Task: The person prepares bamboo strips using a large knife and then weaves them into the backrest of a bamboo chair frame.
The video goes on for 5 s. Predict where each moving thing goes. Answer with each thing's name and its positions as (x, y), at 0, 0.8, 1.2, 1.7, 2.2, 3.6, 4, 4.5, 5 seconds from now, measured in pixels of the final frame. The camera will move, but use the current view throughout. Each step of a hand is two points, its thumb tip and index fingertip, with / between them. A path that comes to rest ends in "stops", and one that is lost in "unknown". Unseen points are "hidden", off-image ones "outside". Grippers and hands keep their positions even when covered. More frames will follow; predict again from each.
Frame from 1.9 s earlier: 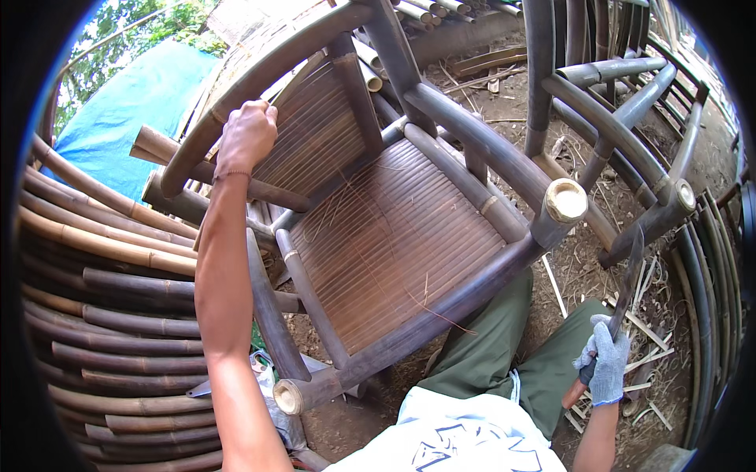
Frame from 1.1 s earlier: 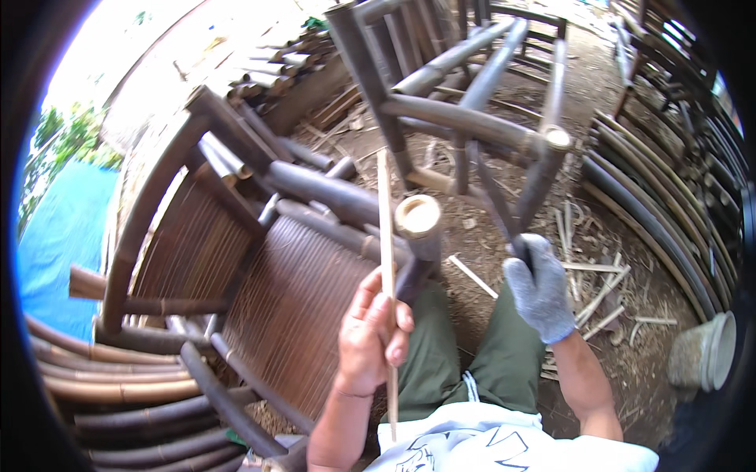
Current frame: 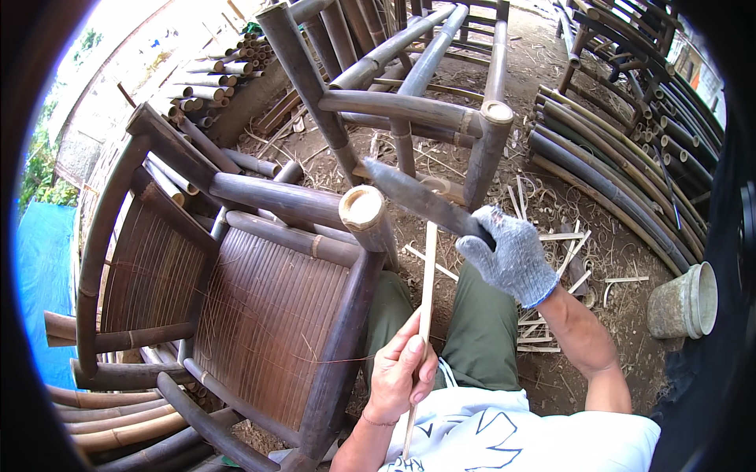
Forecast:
large knife with wooden handle: (446, 215) (447, 242) (502, 186) (427, 290) (501, 184) (509, 195) (455, 214) (440, 289) (507, 177)
thin flat bamboo strip: (425, 313) (421, 327) (431, 331) (419, 315) (441, 329) (435, 321) (413, 309) (421, 322) (440, 336)
left hand: (416, 334)/(423, 302) (413, 343)/(417, 312) (420, 352)/(426, 321) (424, 327)/(424, 301) (437, 350)/(437, 317) (420, 336)/(454, 315) (418, 313)/(432, 310) (423, 329)/(438, 340) (442, 350)/(451, 352)
right hand: (451, 254)/(476, 240) (446, 277)/(470, 262) (483, 219)/(488, 220) (440, 305)/(465, 282) (501, 213)/(504, 223) (504, 206)/(477, 220) (467, 246)/(486, 236) (454, 277)/(477, 259) (508, 199)/(500, 207)

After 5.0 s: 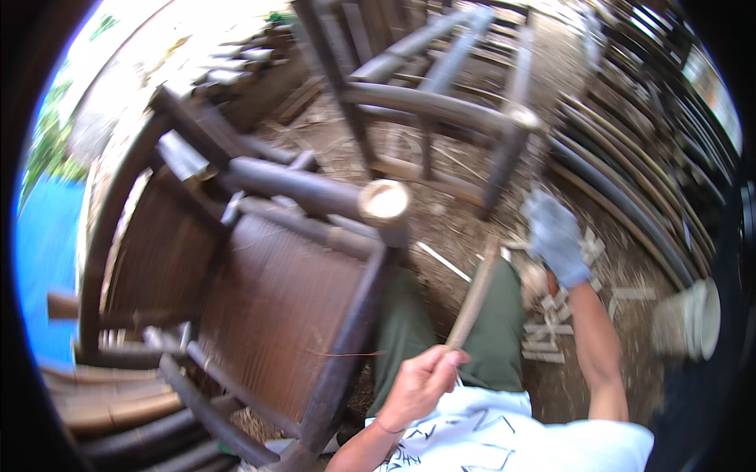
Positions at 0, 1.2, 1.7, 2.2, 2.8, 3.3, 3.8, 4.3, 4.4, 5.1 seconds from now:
large knife with wooden handle: (536, 186) (489, 292) (498, 296) (507, 300) (505, 297) (543, 282) (549, 289) (547, 298) stops
thin flat bamboo strip: (458, 335) (135, 241) (130, 214) (135, 218) (127, 222) (132, 200) (129, 214) (127, 219) stops
left hand: (460, 349)/(466, 352) (170, 214)/(158, 202) (137, 194)/(155, 153) (144, 199)/(152, 163) (141, 211)/(127, 174) (125, 239)/(92, 230) (120, 248)/(93, 228) stops
right hand: (535, 208)/(526, 215) (496, 292)/(490, 292) (500, 304)/(495, 305) (504, 306)/(496, 307) (503, 306)/(495, 306) (546, 280)/(538, 279) (553, 303)/(557, 303) (549, 317)/(553, 310) (548, 317)/(553, 311) (549, 312)/(555, 302)

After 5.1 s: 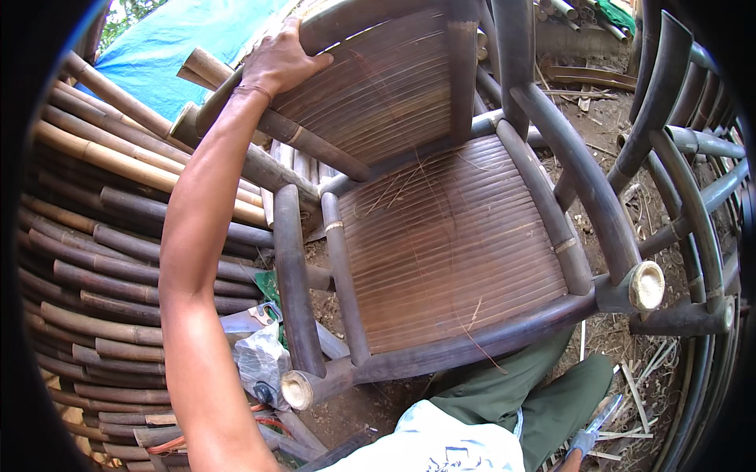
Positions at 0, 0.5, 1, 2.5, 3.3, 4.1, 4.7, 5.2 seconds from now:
large knife with wooden handle: (600, 420) (602, 427) (605, 433) hidden (533, 262) (533, 262) (534, 263) (613, 392)
thin flat bamboo strip: (348, 41) (340, 45) (341, 41) (360, 53) (361, 52) (384, 66) (544, 131) (669, 225)
left hand: (325, 57)/(297, 22) (330, 51)/(312, 8) (316, 50)/(305, 20) (352, 23)/(357, 42) (356, 22)/(343, 4) (321, 85)/(316, 78) (511, 166)/(536, 179) (631, 289)/(656, 251)
right hand: (583, 433)/(593, 430) (593, 434)/(592, 437) (594, 437)/(594, 441) (428, 114)/(444, 107) (402, 19)/(382, 32) (368, 59)/(380, 64) (550, 279)/(568, 260) (604, 395)/(627, 371)

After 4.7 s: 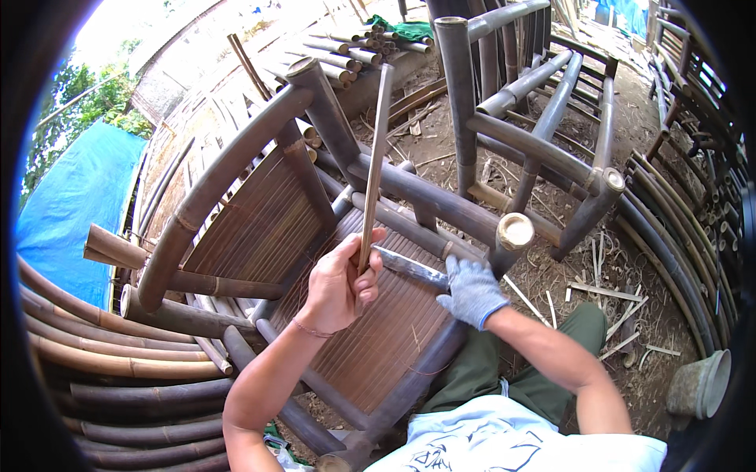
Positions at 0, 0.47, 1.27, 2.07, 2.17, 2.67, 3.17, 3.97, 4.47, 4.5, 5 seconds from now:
large knife with wooden handle: (431, 277) (553, 307) (538, 323) (597, 271) (547, 313) (548, 312) (635, 248) (518, 334) (622, 242) (619, 248) (580, 264)
thin flat bamboo strip: (371, 201) (462, 203) (559, 292) (541, 292) (545, 282) (553, 294) (540, 333) (535, 301) (534, 336) (532, 330) (535, 344)
left hand: (362, 235)/(383, 231) (457, 254)/(470, 219) (535, 341)/(549, 334) (520, 355)/(523, 334) (528, 345)/(533, 329) (534, 362)/(531, 336) (501, 398)/(509, 378) (512, 349)/(528, 335) (487, 399)/(507, 383) (486, 396)/(507, 379) (495, 388)/(520, 382)
right hand: (449, 279)/(454, 258) (546, 314)/(550, 287) (551, 345)/(569, 325) (602, 297)/(607, 298) (565, 333)/(579, 325) (558, 328)/(574, 318) (629, 266)/(629, 276) (542, 344)/(561, 331) (614, 265)/(615, 278) (611, 270)/(612, 282) (562, 277)/(554, 279)

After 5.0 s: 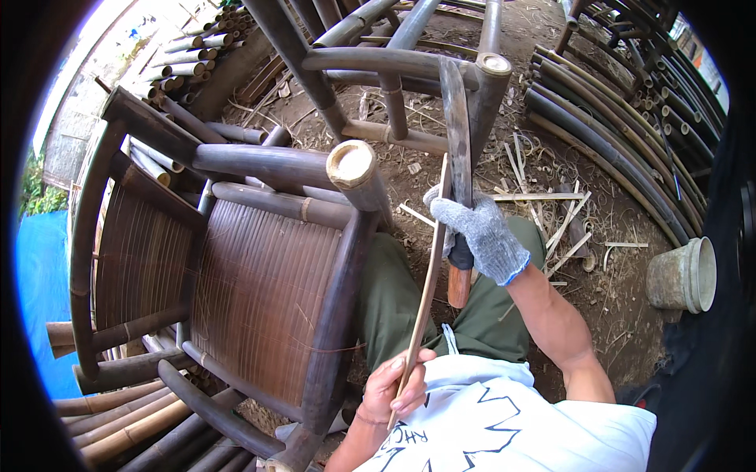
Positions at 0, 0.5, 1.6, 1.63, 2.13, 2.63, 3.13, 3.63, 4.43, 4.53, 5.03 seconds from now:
large knife with wooden handle: (461, 177) (405, 296) (433, 208) (456, 181) (493, 169) (566, 200) (558, 237) (545, 271) (549, 278) (550, 277) hidden
thin flat bamboo strip: (428, 295) (403, 260) (420, 281) (426, 284) (426, 292) (119, 247) (103, 249) (95, 248) (96, 252) (93, 255) (98, 251)
left hand: (398, 357)/(429, 343) (394, 318)/(408, 299) (404, 372)/(401, 340) (404, 377)/(402, 345) (417, 334)/(405, 295) (161, 189)/(152, 191) (127, 207)/(121, 218) (104, 222)/(111, 179) (107, 223)/(110, 192) (104, 216)/(101, 183) (97, 262)/(71, 256)
right hand: (436, 201)/(431, 206) (423, 308)/(441, 278) (456, 230)/(475, 222) (466, 210)/(484, 209) (460, 207)/(451, 203) (553, 205)/(558, 220) (548, 246)/(551, 255) (548, 264)/(548, 270) (542, 286)/(542, 288) (543, 287)/(545, 283) (552, 220)/(564, 207)

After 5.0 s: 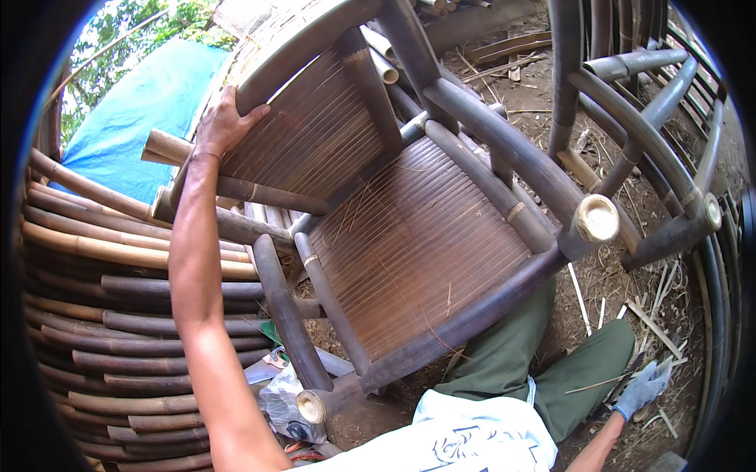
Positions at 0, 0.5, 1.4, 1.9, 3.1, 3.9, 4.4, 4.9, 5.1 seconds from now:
thin reddish binding strand: (413, 289) (413, 289) (420, 195) (382, 254) (337, 78) (366, 89) (379, 85) (367, 103) (381, 85)
left hand: (265, 108)/(234, 86) (270, 111)/(247, 74) (547, 277)/(537, 277) (467, 331)/(454, 331) (274, 25)/(310, 53) (284, 37)/(298, 53) (271, 52)/(286, 66) (269, 56)/(290, 62) (270, 57)/(289, 53)
right hand: (656, 364)/(669, 360) (323, 147)/(353, 111) (737, 235)/(726, 227) (514, 246)/(491, 245) (285, 93)/(311, 103) (313, 101)/(332, 112) (344, 90)/(347, 99) (315, 122)/(322, 132) (339, 97)/(333, 111)

